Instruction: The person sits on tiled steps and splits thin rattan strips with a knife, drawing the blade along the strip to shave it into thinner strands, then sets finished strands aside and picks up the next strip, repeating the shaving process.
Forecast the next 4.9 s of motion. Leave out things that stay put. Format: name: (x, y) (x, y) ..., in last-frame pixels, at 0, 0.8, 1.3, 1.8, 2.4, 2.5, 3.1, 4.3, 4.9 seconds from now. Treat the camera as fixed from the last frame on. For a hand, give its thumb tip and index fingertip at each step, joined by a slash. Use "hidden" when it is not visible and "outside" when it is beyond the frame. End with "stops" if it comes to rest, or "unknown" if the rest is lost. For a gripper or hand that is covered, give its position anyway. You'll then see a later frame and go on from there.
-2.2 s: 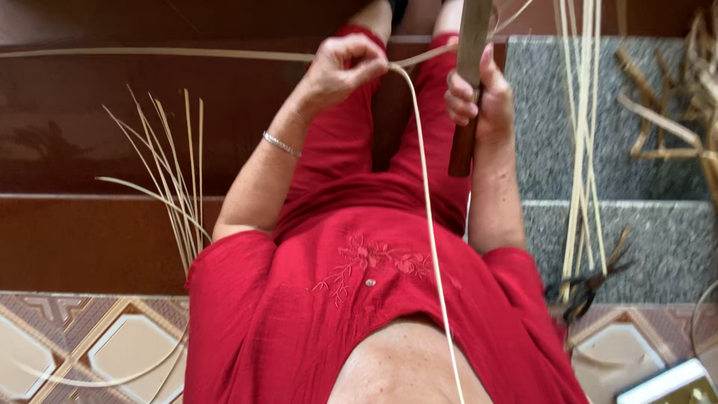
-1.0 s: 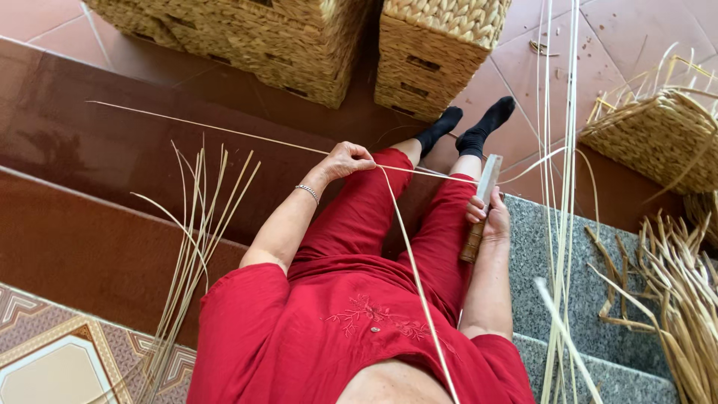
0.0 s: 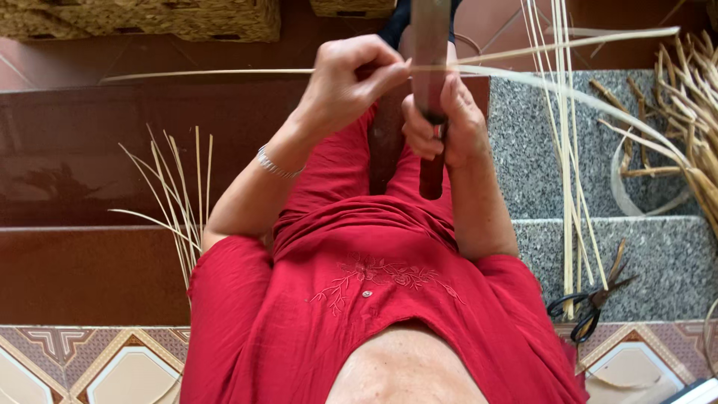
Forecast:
knife with wooden handle: (430, 90) (446, 226) (545, 96) (535, 85) (415, 96) (402, 82) (431, 83) (463, 89) (427, 87)
long thin rattan strip: (409, 68) (356, 195) (369, 84) (362, 67) (385, 70) (386, 73) (384, 66) (345, 75) (369, 59)
left hand: (406, 68)/(397, 68) (334, 169)/(336, 161) (361, 80)/(353, 73) (356, 68)/(352, 64) (378, 70)/(373, 69) (381, 75)/(373, 72) (376, 68)/(373, 69) (346, 68)/(346, 67) (374, 53)/(372, 54)
right hand: (462, 80)/(416, 74) (477, 213)/(389, 216) (601, 63)/(548, 40) (596, 33)/(550, 25) (430, 80)/(398, 82) (424, 78)/(389, 75) (455, 60)/(412, 55) (478, 34)/(441, 37) (442, 48)/(404, 48)

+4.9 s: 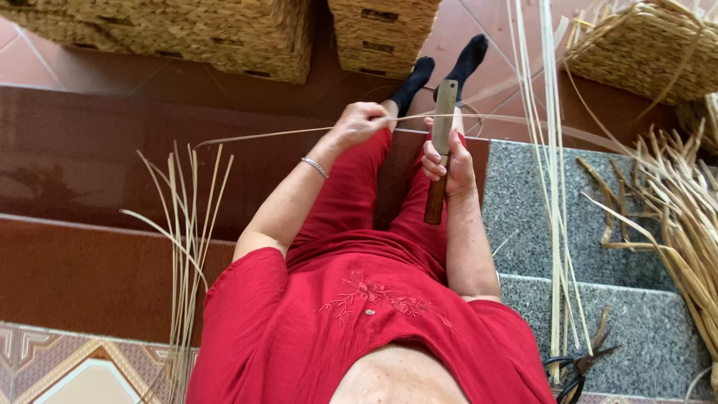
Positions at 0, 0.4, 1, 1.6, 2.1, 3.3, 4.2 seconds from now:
knife with wooden handle: (441, 149) (436, 148) (446, 165) (407, 220) (352, 287) (487, 168) (484, 161)
long thin rattan strip: (395, 119) (425, 123) (415, 133) (379, 199) (335, 247) (403, 152) (375, 129)
left hand: (399, 115)/(397, 115) (421, 125)/(413, 128) (411, 136)/(403, 134) (373, 190)/(367, 184) (327, 224)/(333, 212) (397, 143)/(390, 141) (373, 128)/(374, 130)
right hand: (457, 121)/(426, 115) (461, 135)/(426, 126) (474, 144)/(422, 134) (430, 233)/(408, 220) (412, 290)/(362, 264) (521, 149)/(485, 130) (520, 125)/(492, 144)

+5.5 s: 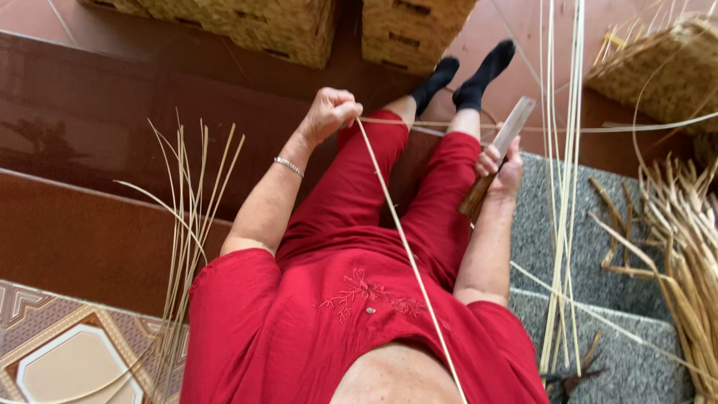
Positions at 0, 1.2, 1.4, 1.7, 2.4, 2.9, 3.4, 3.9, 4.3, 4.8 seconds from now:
knife with wooden handle: (497, 155) (523, 174) (521, 169) (445, 165) (442, 208) (434, 172) (417, 162) (381, 173) (405, 169) (431, 173)
long thin rattan strip: (359, 119) (315, 144) (297, 164) (319, 220) (315, 116) (304, 187) (312, 174) (368, 157) (348, 168) (308, 174)
left hand: (364, 106)/(355, 121) (317, 120)/(336, 117) (287, 105)/(294, 96) (269, 200)/(306, 175) (299, 116)/(309, 116) (286, 193)/(294, 185) (231, 184)/(236, 158) (360, 159)/(365, 153) (336, 175)/(341, 168) (292, 181)/(297, 176)
right hand: (527, 121)/(501, 107) (558, 141)/(533, 126) (558, 137)/(533, 117) (457, 141)/(437, 134) (456, 188)/(442, 164) (448, 144)/(436, 148) (421, 138)/(414, 136) (379, 163)/(376, 145) (400, 156)/(401, 148) (430, 150)/(429, 145)

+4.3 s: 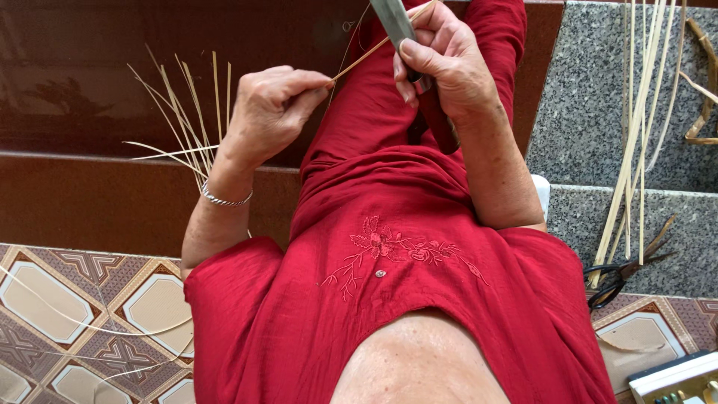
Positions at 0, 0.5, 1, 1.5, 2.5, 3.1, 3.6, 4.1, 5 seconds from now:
knife with wooden handle: (415, 62) (455, 57) (473, 54) (468, 48) (429, 71) (463, 58) (478, 56) (482, 52) (417, 69)
long thin rattan strip: (337, 79) (288, 99) (244, 111) (210, 133) (317, 92) (260, 118) (235, 127) (226, 122) (385, 64)
left hand: (324, 92)/(327, 81) (274, 112)/(277, 104) (231, 116)/(232, 119) (199, 139)/(198, 130) (309, 98)/(307, 98) (248, 124)/(250, 121) (220, 131)/(223, 127) (209, 128)/(209, 120) (375, 74)/(375, 78)
right hand: (404, 43)/(405, 29) (450, 21)/(448, 11) (472, 14)/(467, 9) (470, 4)/(468, 23) (429, 39)/(439, 25) (463, 21)/outside (479, 13)/(477, 36) (482, 11)/(484, 16) (415, 50)/(424, 35)

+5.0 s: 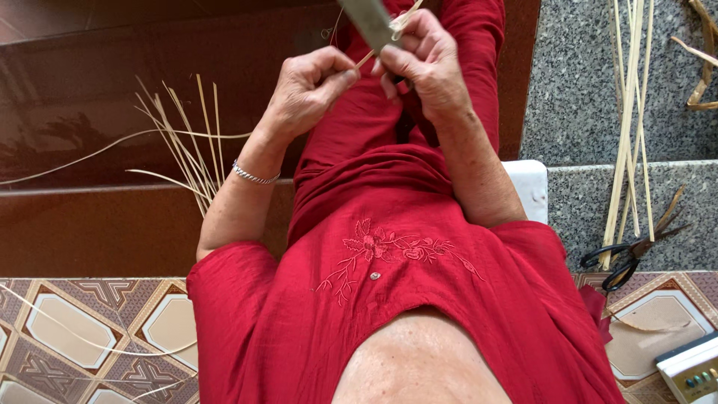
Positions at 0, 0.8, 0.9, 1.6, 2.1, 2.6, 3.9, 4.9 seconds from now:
knife with wooden handle: (393, 65) (433, 52) (427, 54) (414, 66) (446, 61) (490, 51) (586, 53) (376, 91)
long thin rattan strip: (361, 64) (318, 84) (336, 71) (354, 66) (313, 99) (271, 122) (238, 68) (359, 76)
left hand: (353, 76)/(353, 79) (312, 93)/(317, 85) (334, 85)/(337, 71) (348, 71)/(355, 71) (300, 107)/(307, 106) (253, 128)/(261, 126) (222, 89)/(228, 81) (352, 81)/(350, 78)
right hand: (388, 47)/(395, 31) (430, 11)/(434, 5) (421, 13)/(427, 2) (403, 40)/(413, 26) (441, 28)/(448, 5) (501, 3)/(494, 16) outside (376, 79)/(377, 64)

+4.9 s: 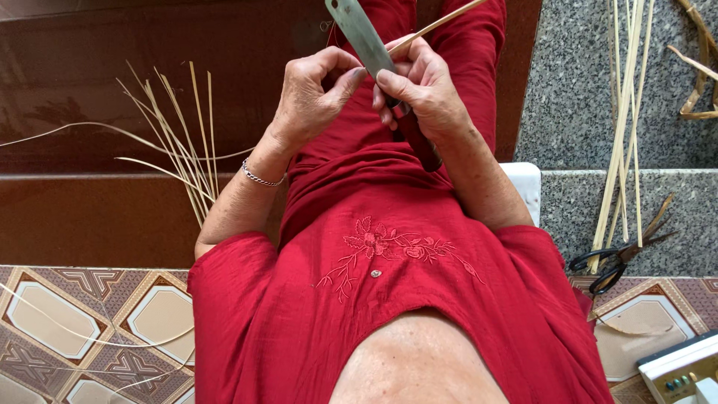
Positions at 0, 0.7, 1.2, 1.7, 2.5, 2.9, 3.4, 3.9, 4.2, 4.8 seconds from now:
knife with wooden handle: (385, 84) (459, 62) (519, 56) (493, 62) (453, 71) (517, 58) (487, 74) (395, 99) (419, 93) (468, 74)
long thin rattan strip: (368, 67) (326, 88) (286, 109) (281, 103) (356, 44) (354, 95) (344, 79) (375, 89) (360, 101) (322, 131)
left hand: (360, 72)/(359, 68) (316, 93)/(316, 93) (272, 113)/(273, 110) (268, 107)/(270, 105) (335, 54)/(348, 46) (339, 79)/(347, 100) (337, 81)/(338, 81) (368, 92)/(370, 93) (354, 106)/(356, 108) (312, 138)/(316, 139)
right hand: (385, 71)/(387, 56) (458, 25)/(466, 16) (529, 9)/(527, 31) unknown

